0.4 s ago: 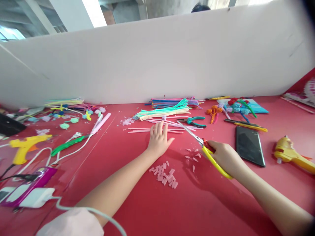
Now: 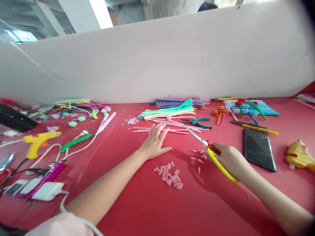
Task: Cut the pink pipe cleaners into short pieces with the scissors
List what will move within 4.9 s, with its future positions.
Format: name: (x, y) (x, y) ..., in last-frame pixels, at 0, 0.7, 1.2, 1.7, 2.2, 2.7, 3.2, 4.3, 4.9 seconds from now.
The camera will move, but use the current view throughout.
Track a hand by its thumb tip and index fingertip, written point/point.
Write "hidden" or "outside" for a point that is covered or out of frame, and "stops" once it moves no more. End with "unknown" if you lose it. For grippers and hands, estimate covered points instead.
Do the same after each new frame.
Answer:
yellow and red handled scissors: (208, 148) (200, 150) (208, 151) (203, 160) (203, 161) (200, 161) (197, 161) (194, 163) (194, 164)
short pink pipe cleaner piece: hidden hidden (162, 162) (192, 169) (191, 167) (191, 166) (172, 147) (167, 142) (167, 142)
left hand: (172, 148)/(171, 129) (159, 161)/(159, 162) (160, 162)/(161, 165) (194, 173)/(191, 176) (192, 170)/(192, 172) (192, 169)/(191, 172) (172, 148)/(172, 148) (168, 145)/(170, 147) (168, 146)/(170, 146)
right hand: (210, 152)/(213, 156) (203, 159)/(207, 147) (206, 159)/(208, 161) (198, 171)/(201, 174) (195, 169)/(198, 172) (195, 166)/(198, 169) (200, 170)/(205, 166) (197, 173)/(204, 171) (197, 172)/(204, 171)

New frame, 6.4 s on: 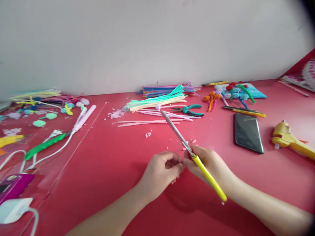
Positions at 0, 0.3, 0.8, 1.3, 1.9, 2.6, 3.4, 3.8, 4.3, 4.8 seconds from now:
short pink pipe cleaner piece: (183, 163) (162, 139) (156, 138) (156, 138) (155, 138) (169, 143) (177, 151) (157, 138) stops
left hand: (184, 164)/(184, 167) (163, 144)/(164, 143) (158, 142)/(160, 141) (157, 142)/(160, 141) (157, 142)/(159, 140) (167, 148)/(170, 148) (176, 155)/(177, 157) (159, 143)/(160, 142) stops
right hand: (187, 161)/(193, 165) (188, 163)/(196, 158) (189, 166)/(197, 163) (188, 166)/(198, 164) (189, 166)/(198, 165) (188, 157)/(196, 159) (188, 162)/(196, 161) (189, 165)/(196, 162) (189, 165)/(197, 163) (188, 167)/(199, 165)

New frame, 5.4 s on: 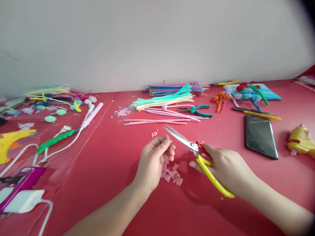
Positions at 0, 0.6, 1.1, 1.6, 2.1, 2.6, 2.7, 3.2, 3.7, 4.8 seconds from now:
yellow and red handled scissors: (197, 151) (210, 152) (196, 155) (194, 158) (195, 158) (195, 158) (195, 158) (202, 154) (213, 153) (207, 140)
short pink pipe cleaner piece: (168, 138) (195, 163) (170, 142) (165, 139) (164, 138) (164, 138) (164, 137) (186, 153) (190, 160) hidden
left hand: (169, 143)/(171, 143) (196, 165)/(197, 170) (172, 146)/(173, 146) (167, 143)/(170, 145) (166, 143)/(169, 144) (167, 142)/(169, 143) (166, 142)/(169, 144) (184, 153)/(186, 160) (188, 161)/(189, 168) (166, 142)/(167, 140)
right hand: (198, 161)/(208, 160) (200, 163)/(204, 166) (197, 166)/(207, 164) (196, 169)/(205, 166) (196, 168)/(208, 169) (197, 168)/(208, 169) (196, 166)/(209, 168) (197, 160)/(200, 162) (204, 159)/(206, 164) (207, 149)/(211, 153)

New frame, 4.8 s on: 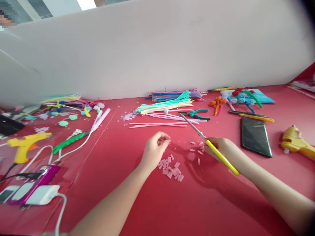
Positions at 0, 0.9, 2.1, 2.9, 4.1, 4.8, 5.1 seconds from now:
yellow and red handled scissors: (206, 140) (201, 143) (199, 148) (200, 159) (197, 156) stops
short pink pipe cleaner piece: hidden hidden (176, 158) (193, 162) (167, 136) stops
left hand: (169, 141)/(169, 140) (172, 157)/(175, 159) (175, 158)/(176, 161) (193, 165)/(192, 167) (168, 141)/(171, 140) stops
right hand: (206, 148)/(210, 152) (205, 147)/(209, 152) (204, 155)/(208, 157) (197, 164)/(200, 166) (197, 165)/(206, 162) stops

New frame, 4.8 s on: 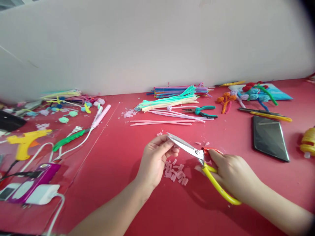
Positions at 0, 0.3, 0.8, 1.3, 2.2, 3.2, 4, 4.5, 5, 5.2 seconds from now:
yellow and red handled scissors: (203, 159) (203, 158) (204, 155) (210, 156) (203, 154) (201, 158) (200, 159) (201, 157) stops
short pink pipe cleaner piece: (170, 138) (170, 137) (171, 137) (196, 159) (182, 146) (169, 137) stops
left hand: (172, 143)/(174, 141) (172, 142)/(174, 141) (172, 141)/(173, 141) (195, 161)/(196, 165) (183, 149)/(183, 151) (171, 143)/(175, 144) (169, 142)/(172, 143) (170, 141)/(171, 141) stops
right hand: (202, 168)/(212, 165) (203, 168)/(214, 165) (203, 163)/(214, 162) (202, 162)/(203, 166) (203, 165)/(210, 163) (202, 167)/(211, 165) (202, 167)/(211, 166) (203, 166)/(213, 163) (203, 168)/(214, 165) (203, 169)/(214, 165)

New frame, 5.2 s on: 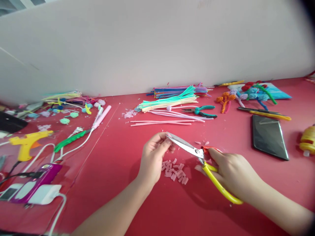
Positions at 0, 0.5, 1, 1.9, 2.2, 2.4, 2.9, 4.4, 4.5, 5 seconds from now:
yellow and red handled scissors: (203, 157) (203, 158) (203, 158) (204, 149) (210, 149) (215, 150) (209, 151) (199, 157) stops
short pink pipe cleaner piece: (168, 136) (169, 136) (169, 135) (175, 139) (196, 157) (201, 164) (199, 162) (168, 137) stops
left hand: (171, 141)/(173, 139) (171, 141)/(173, 139) (170, 141)/(173, 139) (175, 143)/(176, 144) (195, 159)/(196, 165) (202, 167)/(202, 174) (198, 166)/(199, 170) (170, 141)/(172, 142) stops
right hand: (202, 168)/(213, 164) (202, 167)/(214, 165) (204, 167)/(215, 165) (204, 157)/(212, 155) unknown

